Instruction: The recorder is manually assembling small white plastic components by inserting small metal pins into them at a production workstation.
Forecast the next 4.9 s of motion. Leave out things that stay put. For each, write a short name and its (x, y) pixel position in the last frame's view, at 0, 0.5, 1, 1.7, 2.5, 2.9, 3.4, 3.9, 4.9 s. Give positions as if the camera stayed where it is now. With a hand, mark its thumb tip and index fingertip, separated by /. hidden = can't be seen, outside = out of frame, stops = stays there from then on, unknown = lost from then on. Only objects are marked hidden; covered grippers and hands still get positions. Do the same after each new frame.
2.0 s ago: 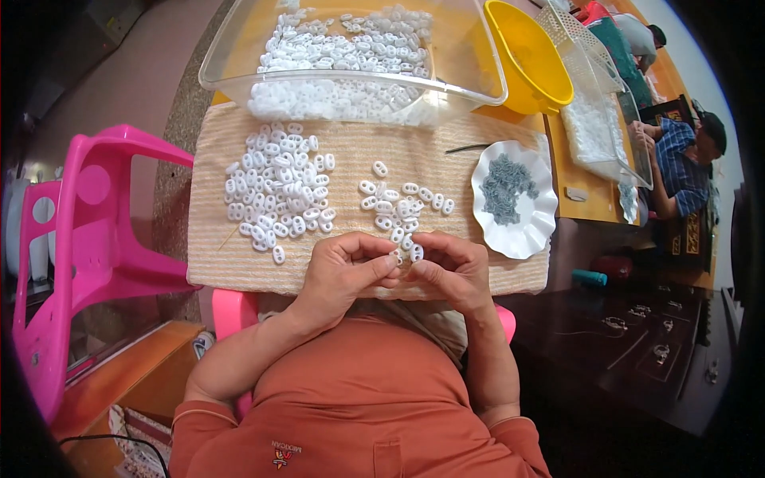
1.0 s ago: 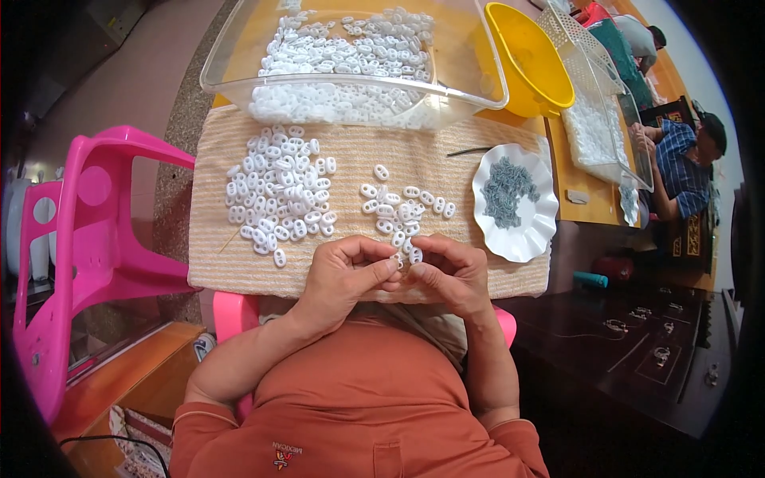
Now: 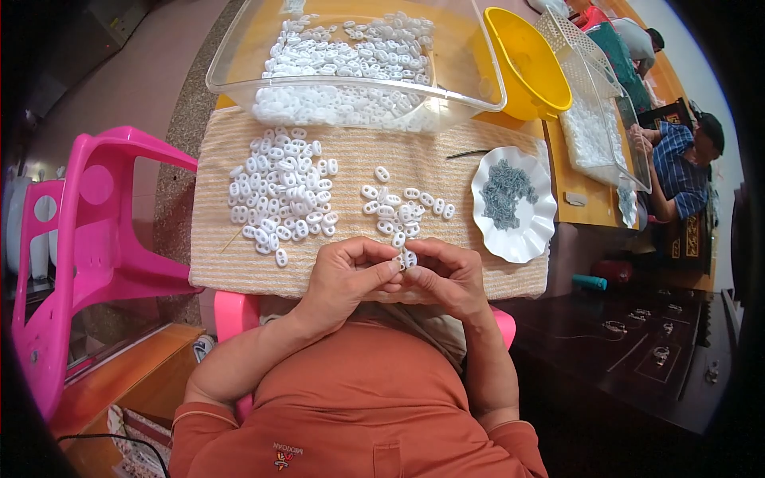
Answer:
white oval plastic piece: (410, 259) (409, 262) (409, 262) (409, 262) (415, 260) hidden hidden hidden (457, 246)
right hand: (412, 271)/(406, 245) (411, 273)/(404, 248) (411, 275)/(404, 251) (411, 276)/(406, 249) (415, 274)/(412, 247) (435, 259)/(431, 239) (441, 257)/(440, 239) (457, 251)/(461, 234) (455, 254)/(458, 233)

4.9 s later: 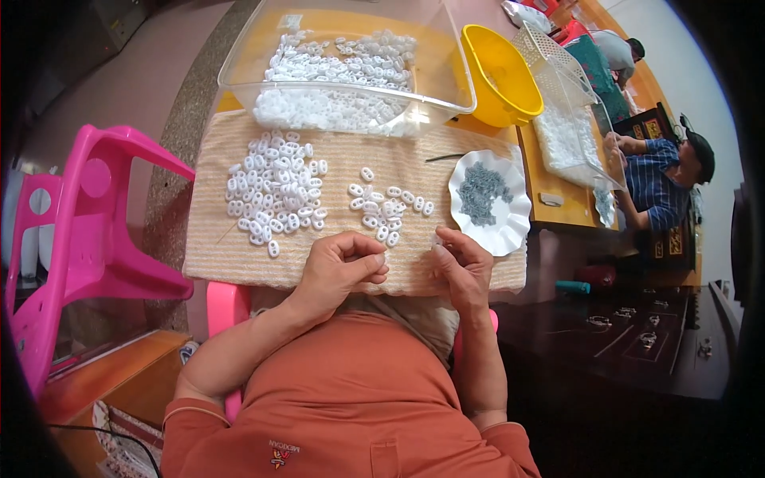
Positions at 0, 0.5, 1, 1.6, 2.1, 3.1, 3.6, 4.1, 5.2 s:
black tweezers: (446, 158) (446, 158) (446, 158) (446, 158) (446, 158) (446, 158) (446, 158) (446, 158) (451, 260)
right hand: (436, 248)/(438, 230) (441, 249)/(442, 234) (449, 254)/(451, 227) (451, 249)/(447, 231) (430, 251)/(434, 238) (433, 243)/(433, 229) (422, 254)/(423, 246) (438, 209)/(433, 200) (448, 231)/(441, 217)

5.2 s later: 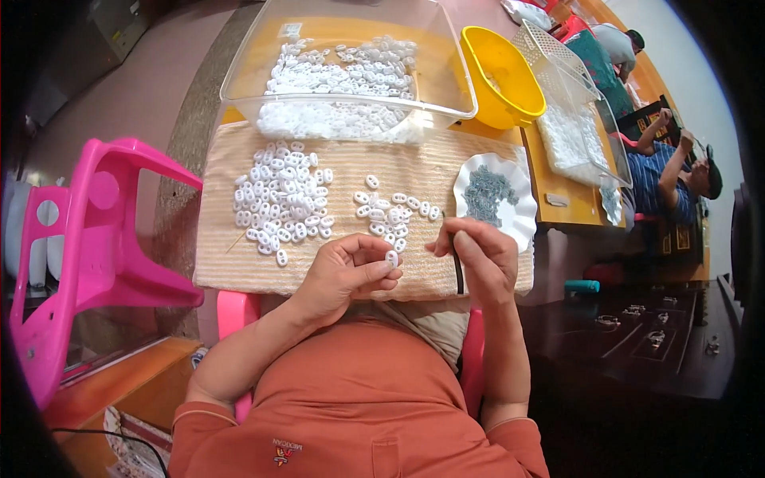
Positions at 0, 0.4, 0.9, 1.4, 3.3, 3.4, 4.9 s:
black tweezers: (458, 265) (448, 268) (437, 274) stops
right hand: (455, 237)/(447, 223) (432, 273)/(420, 260) (417, 275)/(412, 262) (414, 272)/(404, 261) (417, 271)/(406, 269) (416, 273)/(406, 269) (410, 271)/(405, 260)

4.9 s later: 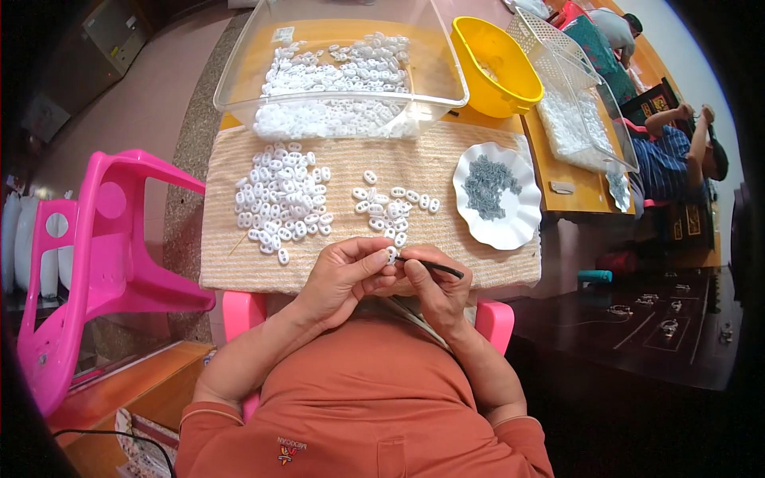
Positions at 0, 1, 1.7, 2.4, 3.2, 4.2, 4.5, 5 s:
black tweezers: (432, 265) (435, 257) (431, 249) (432, 264) (433, 252) (434, 256) (433, 253) (435, 262)
white oval plastic piece: (392, 255) (394, 260) (396, 264) (392, 254) (397, 269) (396, 262) (398, 266) (395, 260)
left hand: (379, 253)/(389, 243) (384, 258)/(394, 250) (385, 263)/(393, 257) (379, 252)/(387, 246) (388, 266)/(394, 262) (386, 260)/(393, 255) (388, 263)/(395, 258) (384, 258)/(392, 253)

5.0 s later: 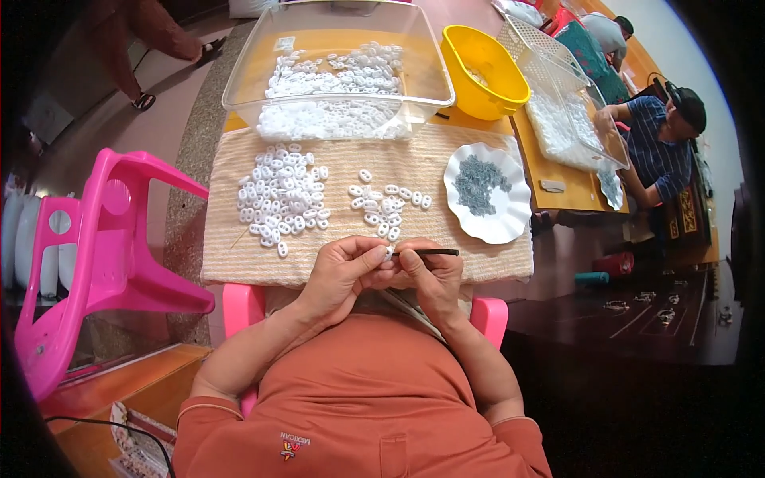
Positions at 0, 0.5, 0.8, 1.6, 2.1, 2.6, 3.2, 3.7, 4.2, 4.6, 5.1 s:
left hand: (378, 249)/(386, 246) (379, 253)/(385, 247) (381, 253)/(386, 249) (388, 258)/(391, 245) stops

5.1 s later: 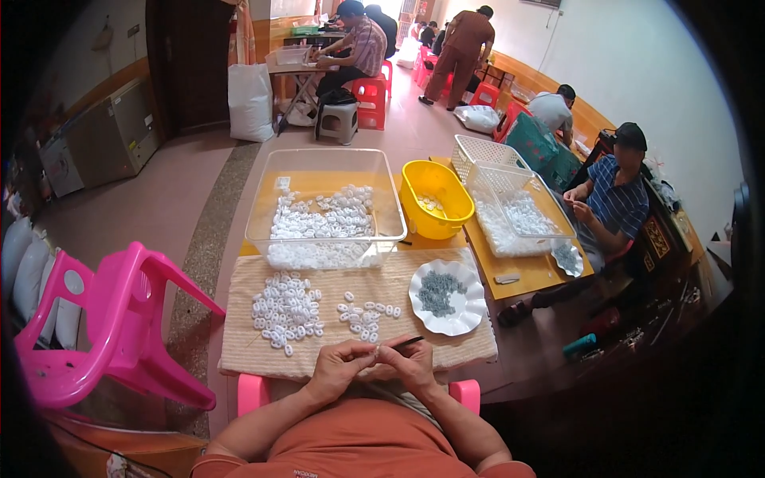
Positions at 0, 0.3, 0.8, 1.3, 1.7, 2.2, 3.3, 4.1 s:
black tweezers: (403, 343) (403, 343) (401, 345) (402, 346) (400, 353) (405, 350) (404, 348) (393, 299)
right hand: (383, 349)/(381, 349) (385, 348)/(381, 347) (382, 350)/(378, 350) (383, 350)/(381, 348) (379, 352)/(378, 349) (384, 356)/(383, 354) (382, 353)/(381, 355) (401, 304)/(403, 292)

